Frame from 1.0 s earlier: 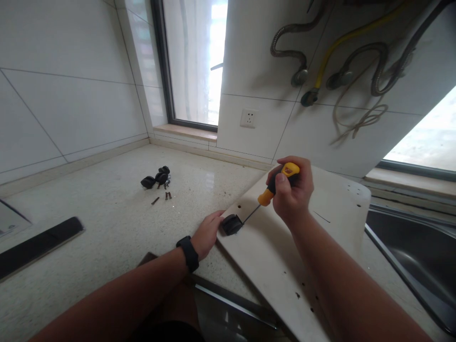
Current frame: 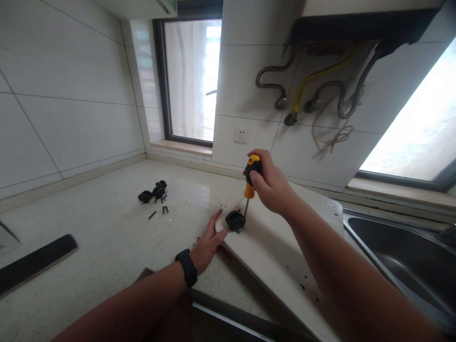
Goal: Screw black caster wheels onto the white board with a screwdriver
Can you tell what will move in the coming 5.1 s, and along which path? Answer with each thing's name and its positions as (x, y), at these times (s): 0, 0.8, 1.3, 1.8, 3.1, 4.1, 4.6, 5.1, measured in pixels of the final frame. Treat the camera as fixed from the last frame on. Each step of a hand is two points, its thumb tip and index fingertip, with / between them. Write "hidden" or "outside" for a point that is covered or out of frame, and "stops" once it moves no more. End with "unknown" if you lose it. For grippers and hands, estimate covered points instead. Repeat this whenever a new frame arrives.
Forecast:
yellow and black screwdriver: (251, 181) (252, 190) (249, 189) (250, 188) (253, 191) (247, 191) (253, 190) (253, 193)
right hand: (252, 172)/(247, 158) (254, 182)/(248, 160) (252, 181)/(247, 159) (254, 178)/(249, 158) (249, 178)/(250, 165) (251, 182)/(246, 162) (249, 180)/(248, 158) (242, 184)/(248, 170)

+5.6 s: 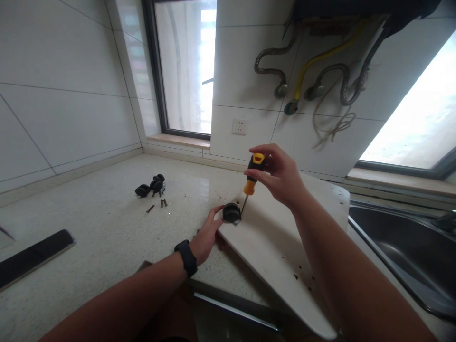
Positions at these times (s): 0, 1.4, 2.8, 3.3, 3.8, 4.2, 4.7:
yellow and black screwdriver: (252, 180) (249, 182) (246, 185) (243, 187) stops
left hand: (224, 216)/(226, 207) (216, 210)/(225, 207) (218, 214)/(226, 207) stops
right hand: (244, 172)/(251, 153) (243, 181)/(244, 156) (238, 177)/(249, 159) (236, 185)/(239, 163) (243, 184)/(240, 161) (238, 182)/(241, 158) (235, 184)/(240, 164)

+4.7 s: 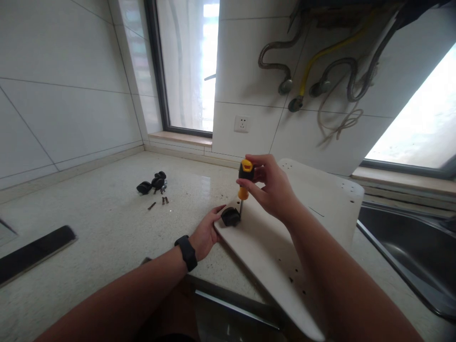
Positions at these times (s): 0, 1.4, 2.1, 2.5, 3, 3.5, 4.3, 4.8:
left hand: (222, 214)/(228, 206) (223, 213)/(228, 206) (223, 213)/(228, 206) (224, 212)/(228, 206) (223, 212)/(228, 205) (222, 210)/(228, 206) (233, 223)/(228, 207) (226, 213)/(229, 208)
right hand: (238, 181)/(244, 160) (237, 190)/(239, 163) (239, 190)/(239, 163) (246, 187)/(249, 165) (233, 187)/(243, 168) (239, 191)/(237, 166) (240, 191)/(237, 168) (236, 187)/(240, 170)

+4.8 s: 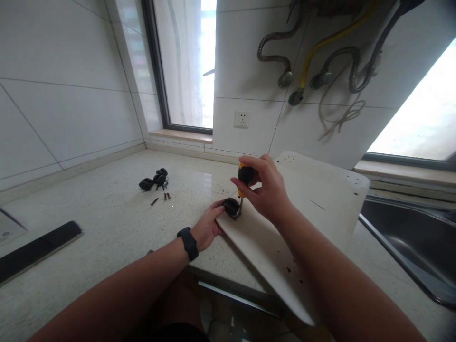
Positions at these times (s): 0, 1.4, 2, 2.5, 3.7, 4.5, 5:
yellow and black screwdriver: (244, 184) (238, 190) (235, 192) (235, 192) (240, 185) stops
right hand: (236, 180)/(239, 161) (233, 192)/(238, 167) (236, 198)/(232, 173) (225, 196)/(226, 175) (227, 179)/(239, 164) (230, 176)/(234, 163) (240, 181)/(230, 158)

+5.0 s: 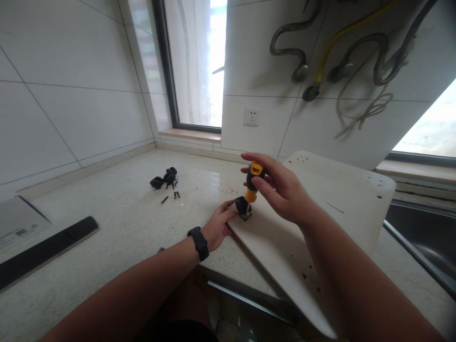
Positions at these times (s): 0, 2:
yellow and black screwdriver: (253, 187) (272, 190)
right hand: (253, 182)/(244, 158) (271, 189)/(273, 152)

